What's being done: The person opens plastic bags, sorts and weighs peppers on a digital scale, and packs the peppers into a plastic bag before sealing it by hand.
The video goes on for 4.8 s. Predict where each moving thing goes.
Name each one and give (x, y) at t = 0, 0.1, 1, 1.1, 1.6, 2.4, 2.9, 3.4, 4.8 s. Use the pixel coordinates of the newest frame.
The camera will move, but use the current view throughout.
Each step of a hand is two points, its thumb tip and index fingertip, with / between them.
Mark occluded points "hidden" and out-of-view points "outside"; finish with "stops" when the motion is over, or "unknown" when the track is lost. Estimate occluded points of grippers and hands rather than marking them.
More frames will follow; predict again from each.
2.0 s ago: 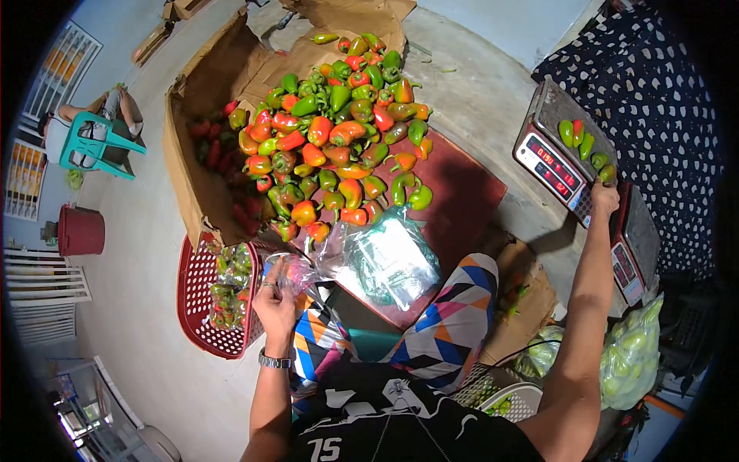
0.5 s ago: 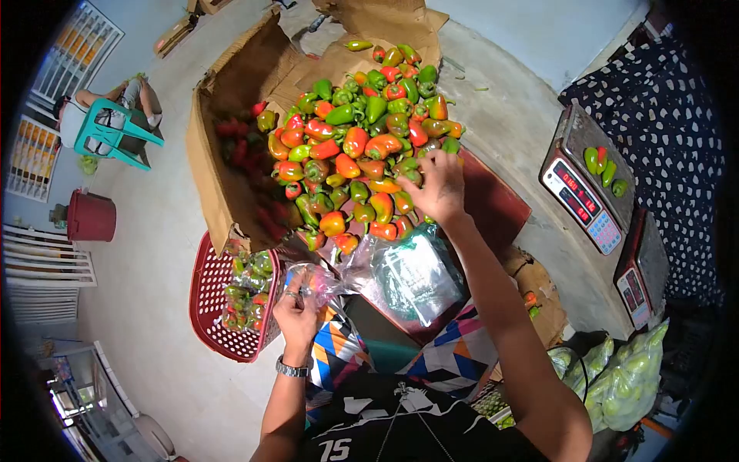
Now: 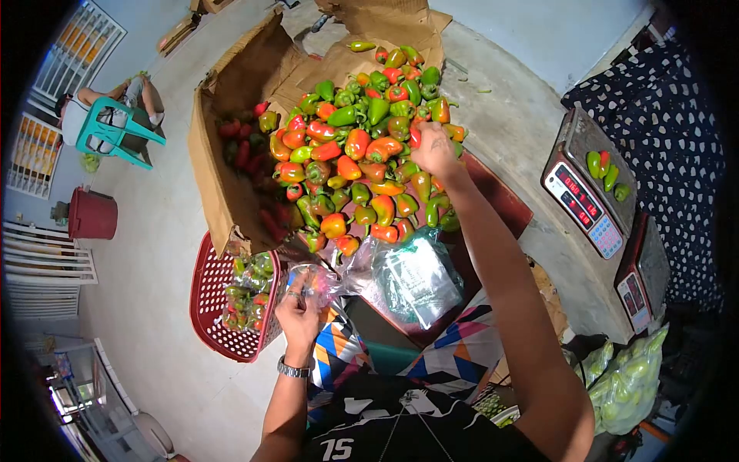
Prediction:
large red-green pepper: (383, 149) (383, 149) (359, 135) (356, 133) (341, 125) (540, 200) (627, 205) (632, 196) hidden
right hand: (419, 144)/(419, 123) (408, 149)/(403, 122) (379, 164)/(388, 144) (349, 146)/(357, 124) (352, 108)/(337, 106) (553, 187)/(542, 185) (624, 202)/(632, 210) (626, 186)/(644, 196) (623, 176)/(632, 185)

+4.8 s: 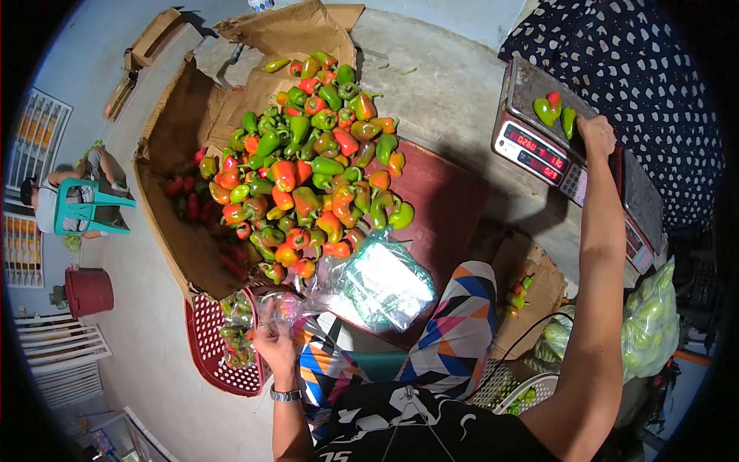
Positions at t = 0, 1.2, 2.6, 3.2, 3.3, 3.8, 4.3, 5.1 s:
clear plastic bag: (286, 307) (285, 309) (275, 315) stops
slender green pepper: (568, 121) (594, 115) (568, 120) stops
round dark green pepper: (582, 122) (568, 123) (428, 247) (437, 238) (437, 236) (431, 240) hidden hidden
left hand: (281, 322)/(270, 300) (281, 326)/(270, 306) (271, 331)/(259, 313) (270, 332)/(258, 312) (269, 335)/(258, 314) (269, 332)/(257, 312) (270, 332)/(259, 312) (271, 326)/(262, 308)
right hand: (582, 116)/(596, 123) (604, 126)/(590, 123) (432, 228)/(421, 236) (432, 229)/(435, 232) (430, 228)/(434, 231) (430, 228)/(432, 237) (378, 185)/(379, 188) (292, 149)/(291, 115)

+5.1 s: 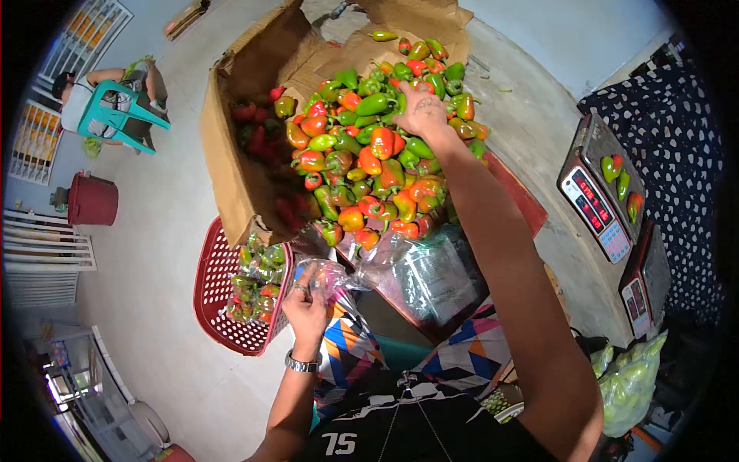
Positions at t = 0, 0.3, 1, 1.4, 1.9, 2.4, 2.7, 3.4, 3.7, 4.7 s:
curved green pepper: (608, 169) (608, 169) (608, 169) (608, 169) (608, 169) (608, 168) (615, 157) (494, 245) (486, 234) hidden
plump glossy green pepper: (423, 89) (477, 104) (638, 181) (634, 181) (632, 185) (633, 187) (633, 189) stops
left hand: (318, 289)/(313, 267) (322, 288)/(316, 267) (322, 286)/(319, 266) (330, 278)/(320, 265) (323, 285)/(320, 267) (322, 285)/(318, 266) (319, 285)/(315, 268) (319, 289)/(316, 265) (318, 289)/(315, 266) (332, 288)/(324, 292)
right hand: (395, 119)/(403, 87) (457, 112)/(473, 96) (633, 184)/(644, 176) (630, 182)/(641, 178) (628, 186)/(639, 184) (616, 162)/(622, 163) (612, 155)/(619, 163) (477, 238)/(478, 242) (472, 234)/(476, 224) (617, 184)/(633, 173)

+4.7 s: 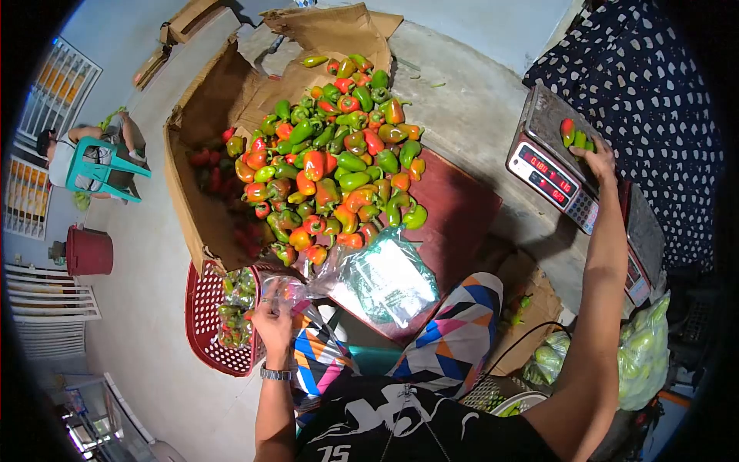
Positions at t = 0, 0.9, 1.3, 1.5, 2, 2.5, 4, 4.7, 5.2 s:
clear plastic bag: (289, 290) (289, 292) (292, 278) (279, 226) (369, 248) (368, 284) (363, 307) (375, 311) (384, 305)
large red-green pepper: hidden hidden (597, 174) (569, 166) (400, 351) (387, 366) (403, 346) (409, 351) (416, 356)
slender green pepper: (580, 140) (581, 147) (609, 141) (589, 162) (405, 340) (389, 350) (372, 329) (356, 321) (358, 311)
plump glossy green pepper: (589, 147) (590, 152) (600, 158) (610, 165) (420, 339) (369, 329) hidden (367, 343) hidden
left hand: (285, 303)/(279, 307) (279, 307)/(272, 285) (267, 297)/(252, 258) (243, 251)/(199, 194) (338, 294)/(354, 241) (363, 352)/(402, 327) (354, 329)/(376, 316) (329, 319)/(350, 285) (362, 330)/(402, 289)
right hand: (576, 151)/(594, 135) (576, 154)/(590, 139) (603, 146)/(606, 138) (611, 169)/(597, 142) (451, 340)/(403, 309) (394, 320)/(374, 324) (392, 319)/(385, 322) (421, 346)/(424, 323) (430, 321)/(392, 319)

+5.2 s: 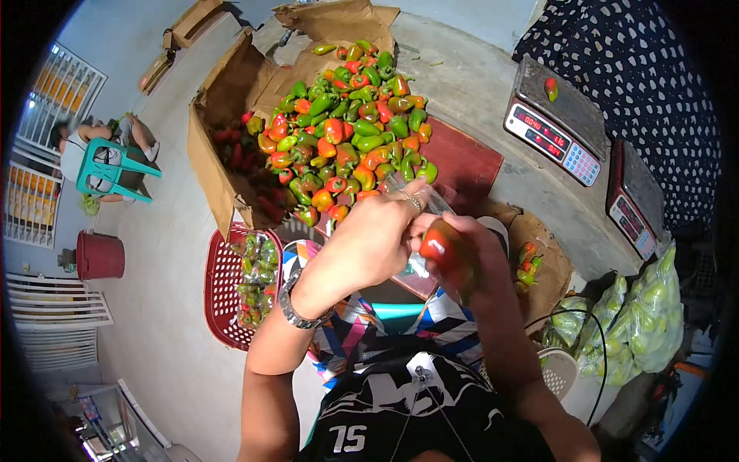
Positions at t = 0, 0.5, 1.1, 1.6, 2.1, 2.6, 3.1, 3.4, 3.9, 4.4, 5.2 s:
clear plastic bag: (413, 208) (409, 194) (413, 169) (406, 165) (388, 181) (380, 184) (381, 211) (369, 202) (379, 224) (390, 255) (368, 257)
large red-green pepper: (447, 254) hidden hidden hidden hidden hidden hidden hidden hidden (360, 277) (343, 269)
small red pepper with green tip: (551, 89) (551, 89) (551, 89) (549, 82) hidden hidden hidden hidden hidden (377, 262) hidden
slender green pepper: (392, 213) (393, 200) (385, 187) (383, 181) (384, 193) (380, 207) (382, 239) (368, 234) (384, 251) (365, 255) (359, 266)
plump glossy green pepper: hidden hidden hidden hidden hidden (401, 189) (379, 207) (367, 216) (410, 251) (399, 273) (379, 260)
left hand: (395, 236)/(428, 192) (377, 215)/(390, 181) (368, 200)/(390, 143) (364, 205)/(379, 147) (366, 204)/(368, 151) (359, 184)/(315, 190) (398, 178)/(379, 182) (355, 190)/(321, 117) (404, 240)/(412, 210) (382, 220)/(395, 235) (372, 236)/(367, 254)
right hand: (456, 213)/(422, 215) (428, 209)/(429, 188) (553, 86)/(559, 82) (546, 81)/(558, 82) (394, 217)/(398, 185) (421, 164)/(428, 153) (382, 211)/(387, 132) (365, 179)/(360, 175) (328, 177)/(327, 189) (416, 109)/(415, 145) (395, 240)/(389, 224)

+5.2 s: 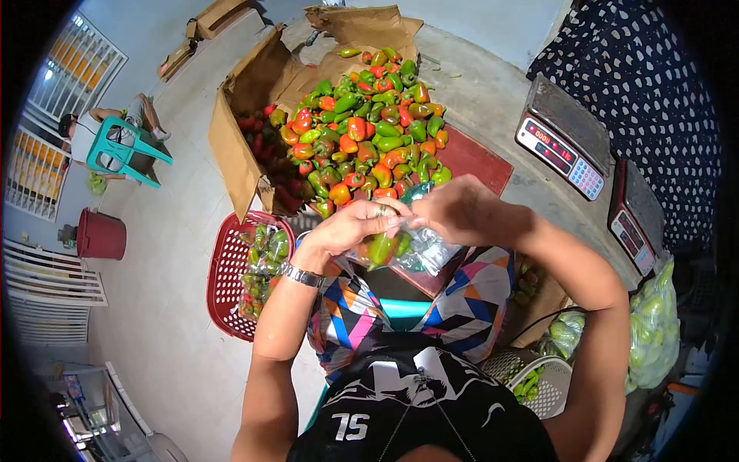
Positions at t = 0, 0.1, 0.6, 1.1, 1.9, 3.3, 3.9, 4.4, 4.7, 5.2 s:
clear plastic bag: (390, 240) (386, 241) (382, 263) (358, 271) (400, 258) (480, 282) (427, 294) (420, 254) (425, 240) (406, 247)
large red-green pepper: (365, 251) (360, 254) hidden hidden (389, 284) hidden (421, 320) (418, 264) (439, 240) hidden
slender green pepper: (381, 248) (376, 250) (384, 265) (361, 281) (407, 244) hidden (414, 299) (430, 245) hidden hidden
plump glossy green pepper: (401, 244) (396, 244) hidden hidden (392, 256) hidden hidden (415, 245) hidden hidden
left hand: (395, 221)/(388, 239) (391, 224)/(387, 239) (391, 234)/(393, 243) (367, 271)/(366, 266) (398, 212)/(407, 206) (433, 251)/(441, 248) (425, 247)/(430, 244) (421, 230)/(432, 220) (417, 242)/(420, 234) (402, 240)/(404, 233)
right hand: (418, 225)/(413, 211) (424, 214)/(426, 208) (391, 245)/(383, 213) (416, 249)/(425, 265) (433, 225)/(429, 245) (422, 265)/(413, 282) (426, 249)/(418, 267) (432, 226)/(437, 228) (451, 234)/(449, 230) (421, 247)/(418, 227)

